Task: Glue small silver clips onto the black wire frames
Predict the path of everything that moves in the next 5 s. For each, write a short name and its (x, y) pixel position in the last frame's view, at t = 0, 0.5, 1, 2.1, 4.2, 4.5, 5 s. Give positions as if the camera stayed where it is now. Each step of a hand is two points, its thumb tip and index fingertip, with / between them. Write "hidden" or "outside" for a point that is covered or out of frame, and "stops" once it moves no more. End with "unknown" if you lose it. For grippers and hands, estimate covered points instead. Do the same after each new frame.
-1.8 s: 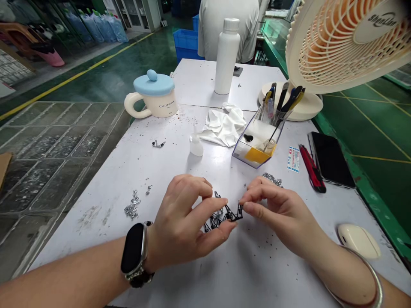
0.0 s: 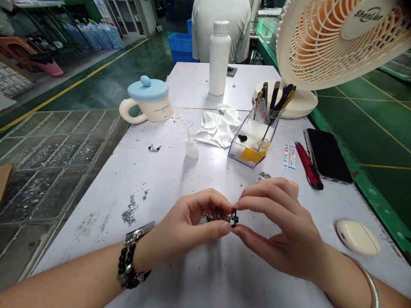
black wire frame: (232, 218) (230, 220) (227, 228) (222, 221) (215, 220) (220, 224) (222, 227)
thin black stick: (267, 129) (267, 129) (267, 129) (281, 163) (268, 128) stops
left hand: (229, 225)/(235, 214) (232, 225)/(230, 221) (229, 236)/(224, 228) (222, 225)/(219, 221) (213, 226)/(212, 219) (222, 232)/(217, 223) (223, 232)/(217, 226)
right hand: (242, 223)/(240, 211) (238, 223)/(236, 215) (265, 182)/(276, 150) (303, 145)/(345, 109) unknown

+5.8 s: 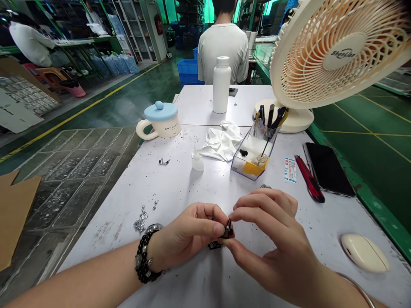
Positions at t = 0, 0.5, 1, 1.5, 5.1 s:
black wire frame: (228, 229) (227, 214) (226, 227) hidden hidden
left hand: (225, 232)/(226, 227) (203, 185)/(218, 188) (195, 177)/(215, 178) (212, 196)/(207, 202) unknown
right hand: (237, 232)/(233, 224) (237, 222)/(238, 213) (228, 234)/(223, 223) (226, 235)/(226, 218) (192, 171)/(205, 157)

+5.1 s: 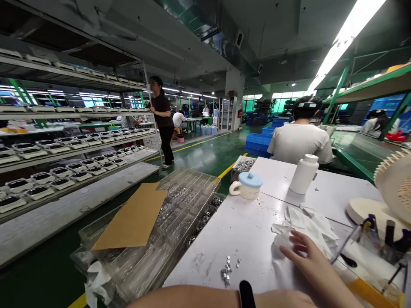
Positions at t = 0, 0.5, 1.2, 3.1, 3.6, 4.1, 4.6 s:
small white glue bottle: (281, 246) (288, 243) outside outside outside outside outside
right hand: (283, 243)/(290, 233) (283, 239)/(297, 249) outside outside outside outside outside

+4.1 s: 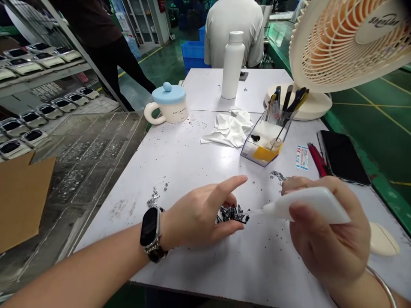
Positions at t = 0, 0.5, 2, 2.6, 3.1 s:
black wire frame: (241, 216) (242, 216) (243, 214) (242, 217) (240, 238)
small white glue bottle: (310, 206) (305, 206) (321, 199) (257, 163) (206, 151)
left hand: (241, 227)/(245, 180) (242, 227)/(246, 181) (240, 227)/(244, 179) (240, 227)/(246, 182) (241, 248)/(252, 221)
right hand: (291, 203)/(300, 212) (285, 204)/(300, 216) (302, 194)/(314, 212) (258, 163)/(273, 168) (217, 160)/(220, 147)

